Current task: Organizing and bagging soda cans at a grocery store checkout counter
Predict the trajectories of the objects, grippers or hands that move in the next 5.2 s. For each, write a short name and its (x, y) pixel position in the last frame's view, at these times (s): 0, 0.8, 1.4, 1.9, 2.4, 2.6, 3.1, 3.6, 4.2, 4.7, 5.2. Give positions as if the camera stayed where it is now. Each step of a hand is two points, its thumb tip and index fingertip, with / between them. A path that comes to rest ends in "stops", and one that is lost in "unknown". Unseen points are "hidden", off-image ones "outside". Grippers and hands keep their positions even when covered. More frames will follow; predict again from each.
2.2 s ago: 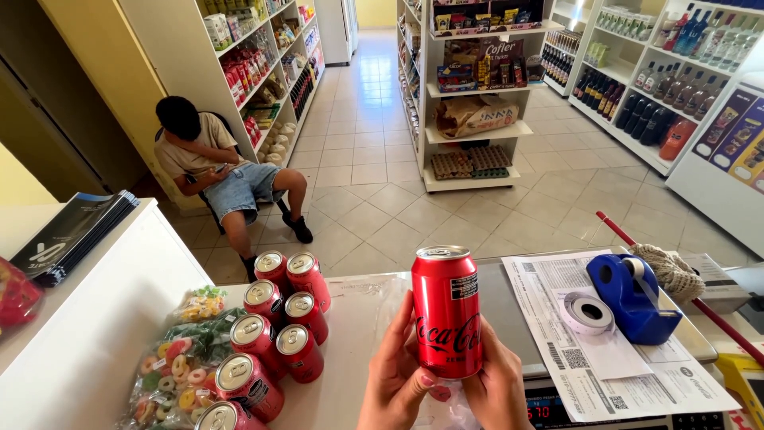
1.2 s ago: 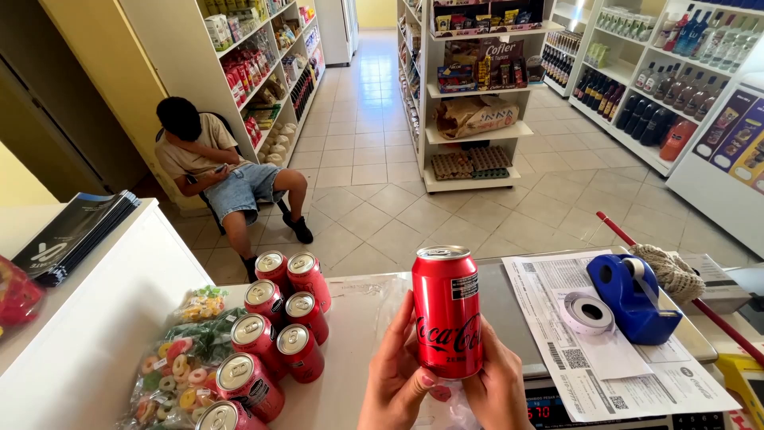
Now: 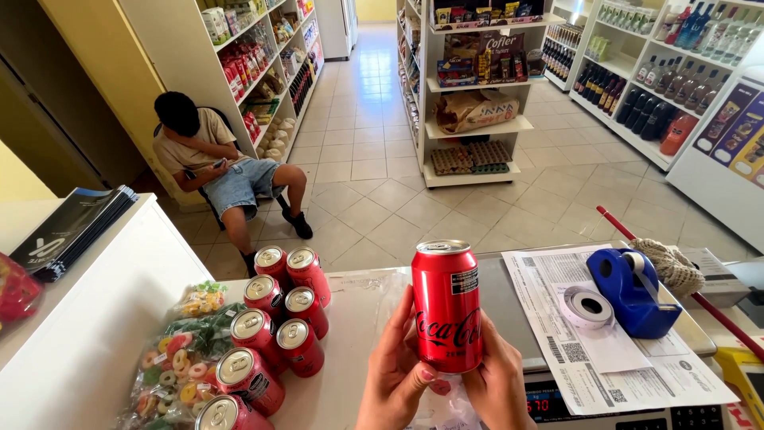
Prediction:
red Coca-Cola can: (448, 307) (447, 307) (447, 307) (448, 307) (448, 306) (447, 306) (445, 308) (414, 318) (425, 342) (432, 339) (440, 322)
left hand: (427, 367)/(409, 287) (425, 368)/(408, 290) (426, 369)/(409, 289) (426, 367)/(409, 289) (426, 367)/(409, 288) (426, 367)/(409, 289) (431, 367)/(408, 284) (411, 362)/(416, 300) (388, 337)/(415, 309) (387, 336)/(418, 314) (448, 397)/(430, 296)
right hand: (454, 341)/(459, 307) (453, 343)/(461, 306) (453, 343)/(460, 307) (453, 343)/(459, 309) (453, 343)/(461, 306) (455, 342)/(460, 305) (450, 346)/(464, 304) (448, 360)/(451, 322) (437, 360)/(449, 326) (440, 364)/(467, 322) (442, 357)/(476, 312)

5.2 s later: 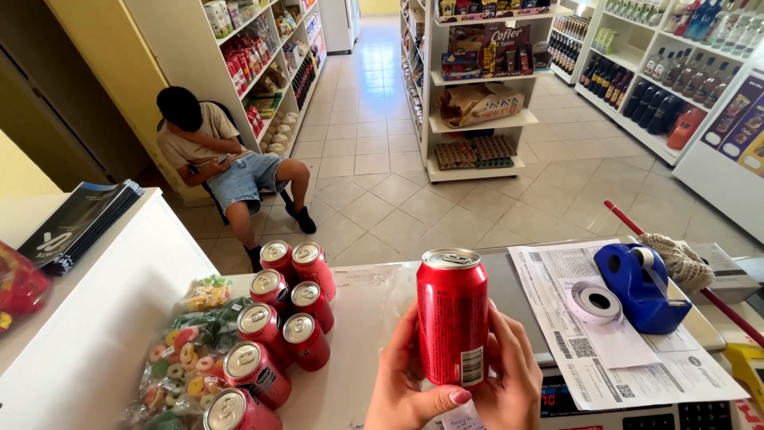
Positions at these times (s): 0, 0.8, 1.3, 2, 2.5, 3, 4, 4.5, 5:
red Coca-Cola can: (452, 319) (454, 317) (436, 332) (301, 385) (283, 399) (290, 393) (306, 388) stops
red Coca-Cola can: hidden hidden hidden (443, 371) (443, 371) (443, 371) (438, 352) (431, 323) (444, 317)
left hand: (464, 395)/(442, 293) (460, 394)/(440, 291) (392, 339)/(412, 285) (341, 387)/(287, 363) (322, 382)/(270, 380) (323, 393)/(269, 391) (455, 376)/(428, 334) (431, 332)/(419, 310) (459, 395)/(406, 291)
right hand: (454, 353)/(489, 309) (451, 354)/(487, 308) (439, 363)/(466, 315) (427, 392)/(417, 346) (429, 382)/(420, 341) (461, 361)/(455, 326) (455, 354)/(451, 325) (450, 383)/(436, 316) (476, 376)/(462, 305)

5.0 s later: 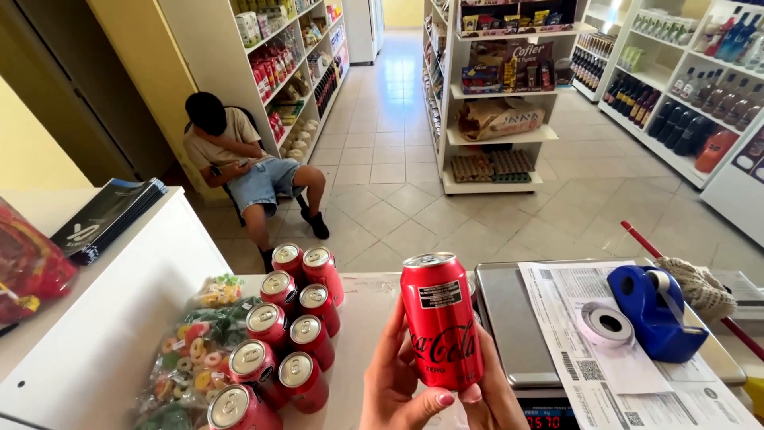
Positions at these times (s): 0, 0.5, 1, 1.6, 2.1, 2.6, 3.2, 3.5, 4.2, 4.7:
red Coca-Cola can: (441, 321) (435, 312) (444, 305) (460, 298) (460, 298) (459, 297) (460, 297) (459, 297) (439, 312) (436, 324)
left hand: (448, 397)/(405, 294) (431, 383)/(399, 301) (434, 378)/(409, 300) (446, 378)/(429, 307) (441, 370)/(430, 307) (442, 371)/(431, 308) (443, 372)/(430, 307) (442, 372)/(431, 307) (450, 379)/(416, 300) (426, 382)/(438, 305)
right hand: (468, 381)/(461, 312) (460, 363)/(444, 307) (472, 351)/(450, 301) (485, 346)/(456, 298) (481, 344)/(453, 297) (482, 344)/(456, 296) (482, 343)/(457, 294) (481, 344)/(457, 294) (434, 368)/(471, 320) (427, 395)/(473, 319)

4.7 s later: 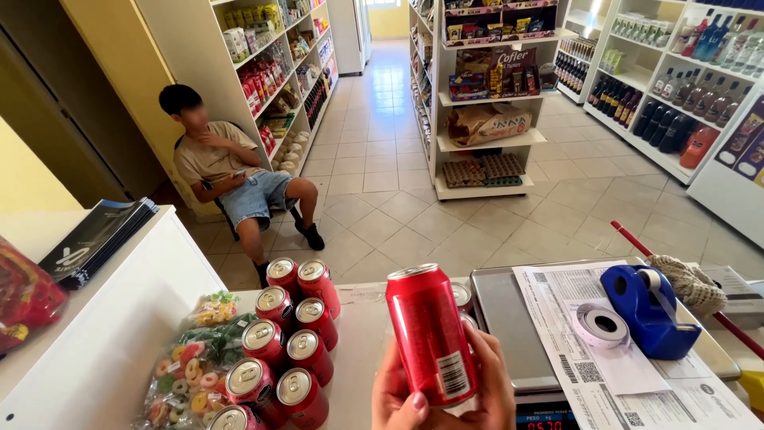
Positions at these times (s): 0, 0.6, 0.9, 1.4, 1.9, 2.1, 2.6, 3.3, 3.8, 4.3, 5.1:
red Coca-Cola can: (431, 336) (429, 330) (427, 327) (426, 327) (426, 326) (426, 326) (426, 326) (425, 327) (390, 366) (364, 316) (355, 325)
left hand: (422, 395)/(432, 317) (413, 396)/(402, 310) (408, 388)/(398, 308) (408, 391)/(397, 307) (409, 390)/(397, 305) (408, 389)/(397, 306) (408, 390)/(397, 306) (413, 389)/(395, 307) (388, 400)/(377, 330) (384, 322)/(336, 288) (368, 334)/(349, 297)
right hand: (425, 408)/(468, 329) (451, 399)/(461, 317) (448, 392)/(459, 315) (447, 393)/(458, 314) (447, 393)/(458, 314) (448, 392)/(458, 314) (448, 393)/(457, 314) (449, 393)/(456, 314) (419, 422)/(425, 350) (459, 369)/(449, 358) (465, 362)/(456, 352)

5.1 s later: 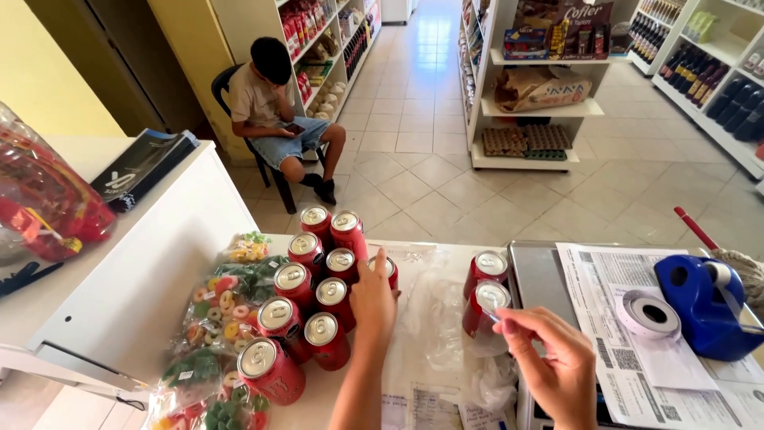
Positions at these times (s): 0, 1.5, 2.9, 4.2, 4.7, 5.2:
red Coca-Cola can: (485, 308) (467, 293) (491, 282) hidden hidden (456, 298)
left hand: (395, 289)/(380, 251) (488, 301)/(460, 264) unknown
right hand: (505, 329)/(497, 318) (508, 337)/(508, 297) (526, 285)/(474, 263) unknown

